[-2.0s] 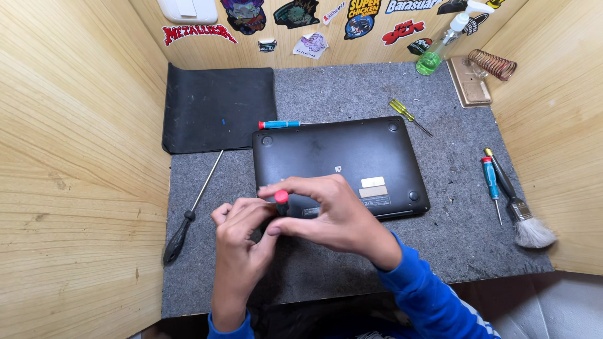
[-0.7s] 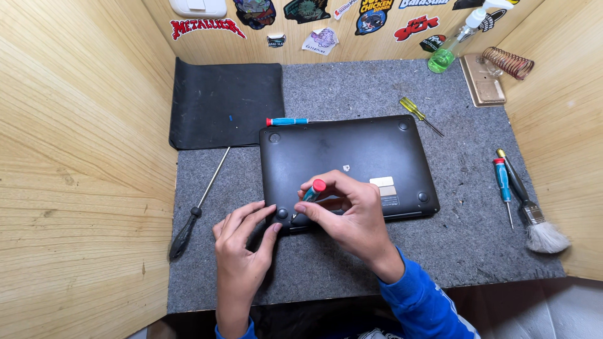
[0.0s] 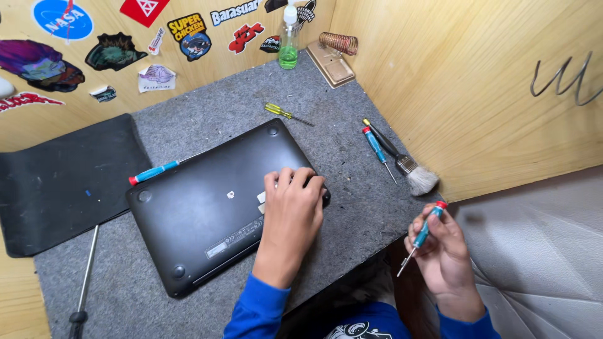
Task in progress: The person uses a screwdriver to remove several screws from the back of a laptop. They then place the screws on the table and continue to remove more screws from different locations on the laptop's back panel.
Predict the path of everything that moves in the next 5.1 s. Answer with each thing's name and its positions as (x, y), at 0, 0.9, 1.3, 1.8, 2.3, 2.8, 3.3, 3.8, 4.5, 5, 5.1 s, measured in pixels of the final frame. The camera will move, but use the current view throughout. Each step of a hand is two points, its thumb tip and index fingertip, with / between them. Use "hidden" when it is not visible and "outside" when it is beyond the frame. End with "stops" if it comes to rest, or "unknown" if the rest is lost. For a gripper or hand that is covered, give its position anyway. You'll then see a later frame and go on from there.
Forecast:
blue precision screwdriver with red cap: (424, 233) (410, 214) (364, 212) (338, 233) (334, 232) (334, 231) (315, 227) (178, 256) (165, 267) (143, 284) (144, 286)
tiny screw: hidden hidden hidden (274, 257) (272, 260) (269, 260) (258, 261) (154, 300) (144, 307) hidden hidden
left hand: (321, 192)/(320, 186) (344, 167)/(346, 167) (290, 230)/(282, 214) (272, 259)/(264, 253) (268, 262)/(259, 262) (265, 264)/(267, 272) (212, 280)/(204, 277) (153, 315)/(150, 305) (152, 320)/(149, 307) (146, 310)/(146, 296) (143, 308)/(145, 296)
right hand: (431, 217)/(427, 214) (425, 202)/(419, 199) (377, 209)/(380, 198) (345, 233)/(356, 219) (341, 231)/(352, 217) (334, 228)/(351, 215) (320, 221)/(329, 211) (164, 273)/(173, 253) (151, 283)/(160, 264) (131, 303)/(142, 286) (132, 306)/(140, 290)

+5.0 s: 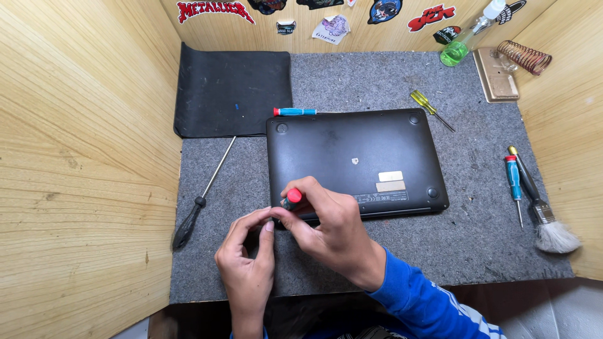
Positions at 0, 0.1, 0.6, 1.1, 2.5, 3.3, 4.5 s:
blue precision screwdriver with red cap: (290, 200) (291, 202) (286, 208) (285, 208) (263, 212) (277, 209) (283, 212)
left hand: (268, 223)/(272, 212) (267, 220)/(272, 212) (264, 222)/(273, 213) (271, 225)/(272, 214) (274, 221)/(278, 220) (280, 222)/(281, 212) (280, 225)/(281, 225)
right hand: (275, 211)/(290, 201) (275, 213)/(288, 204) (276, 215)/(282, 209) (272, 217)/(286, 213) (268, 220)/(257, 208) (276, 217)/(275, 210) (265, 229)/(276, 213)

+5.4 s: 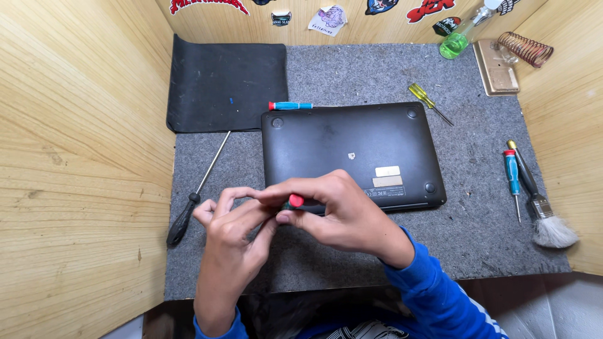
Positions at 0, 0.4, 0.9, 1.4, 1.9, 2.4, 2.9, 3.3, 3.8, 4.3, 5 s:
blue precision screwdriver with red cap: (292, 203) (284, 207) (265, 207) (271, 207) (273, 207) (313, 184) (353, 180) (375, 183) (378, 184) (456, 181) (455, 244)
black laptop: (351, 157) (351, 157) (351, 157) (351, 157) (351, 157) (351, 157) (351, 157) (351, 157) (351, 157) (354, 158) (346, 204)
tiny screw: hidden hidden hidden hidden hidden hidden hidden hidden hidden (396, 193) (401, 266)
left hand: (279, 215)/(284, 217) (272, 218)/(280, 213) (269, 218)/(275, 212) (272, 217)/(275, 217) (274, 219)/(282, 214) (277, 221)/(274, 203) (306, 211)/(309, 210) (323, 209)/(326, 212) (326, 208)/(330, 211) (285, 194)/(257, 167) (280, 241)/(260, 217)
right hand: (276, 218)/(257, 196) (274, 217)/(263, 211) (269, 219)/(254, 205) (267, 214)/(267, 208) (266, 214)/(271, 209) (299, 195)/(307, 180) (353, 177)/(363, 167) (382, 179)/(390, 171) (383, 183)/(392, 173) (473, 178)/(475, 171) (468, 241)/(468, 230)

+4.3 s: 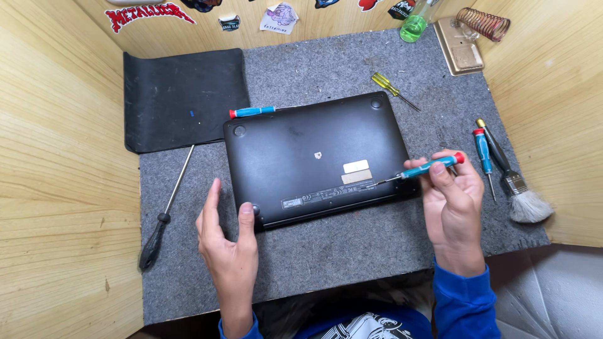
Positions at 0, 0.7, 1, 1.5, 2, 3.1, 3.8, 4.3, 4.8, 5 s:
blue precision screwdriver with red cap: (419, 170) (424, 234) (443, 160) (440, 114) (436, 114) (418, 104) (417, 109) (418, 109) (411, 112) (416, 109)
black laptop: (318, 158) (316, 206) stops
tiny screw: (363, 189) (373, 262) (384, 172) (400, 132) (399, 132) hidden hidden hidden hidden hidden
left hand: (246, 206)/(215, 182) (248, 254)/(226, 232) (254, 222)/(258, 211) (336, 152)/(339, 147) (340, 154)/(340, 149) (401, 120)/(401, 122) (397, 130)/(400, 129) (396, 130)/(390, 139) (394, 129)/(384, 139) (401, 128)/(395, 135)
right hand: (434, 165)/(437, 158) (435, 230)/(436, 218) (453, 155)/(463, 150) (441, 108)/(453, 102) (433, 110)/(446, 104) (401, 108)/(422, 101) (410, 116)/(406, 94) (398, 117)/(407, 106) (387, 117)/(410, 109) (404, 117)/(405, 100)

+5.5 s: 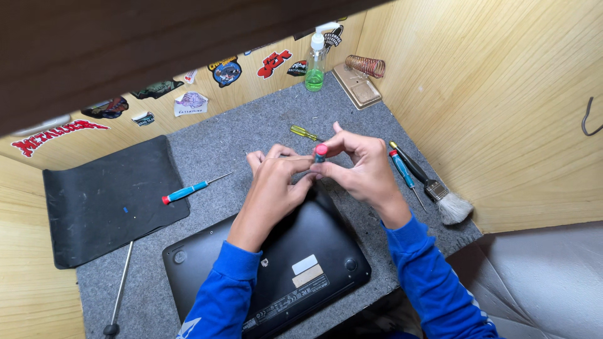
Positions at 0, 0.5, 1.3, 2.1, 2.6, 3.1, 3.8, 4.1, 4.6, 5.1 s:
blue precision screwdriver with red cap: (319, 157) (321, 155) (316, 163) (329, 155) (327, 156) (320, 150) (398, 135) (470, 185) (461, 195) (442, 182)
left hand: (314, 177)/(318, 178) (315, 172)/(318, 178) (316, 180)/(309, 187) (322, 176)/(324, 174) (314, 175)/(318, 183) (314, 170)/(317, 176) (318, 167)/(327, 159) (368, 198)/(366, 193) (385, 201)/(384, 206) (356, 180)/(352, 178)
right hand: (311, 167)/(318, 153) (308, 165)/(324, 151) (305, 175)/(303, 153) (316, 162)/(330, 152) (310, 165)/(324, 157) (317, 164)/(312, 139) (411, 120)/(401, 118) (499, 173)/(477, 166) (481, 186)/(462, 179) (465, 174)/(448, 170)

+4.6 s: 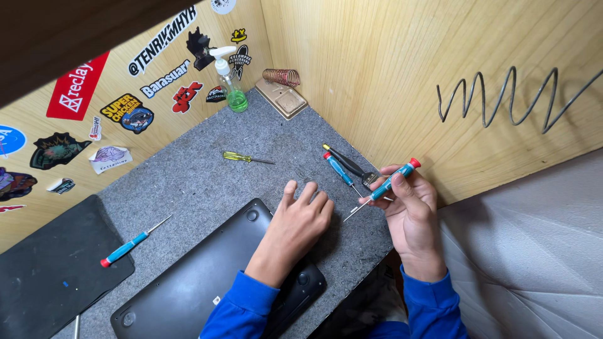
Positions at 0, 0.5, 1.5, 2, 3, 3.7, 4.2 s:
blue precision screwdriver with red cap: (385, 186) (366, 178) (292, 249) (293, 249) (293, 259) (262, 210) (214, 204)
tiny screw: hidden hidden (235, 258) (228, 270) (223, 274) (222, 239) (201, 242)
left hand: (320, 209)/(320, 214) (283, 197)/(277, 198) (232, 264)/(231, 256) (226, 273)/(227, 274) (221, 275)/(224, 272) (172, 276)/(172, 264) (194, 276)/(195, 265)
right hand: (398, 175)/(385, 171) (383, 167)/(369, 165) (302, 249)/(300, 238) (306, 247)/(303, 235) (306, 261)/(306, 246) (257, 204)/(260, 201) (206, 208)/(209, 207)

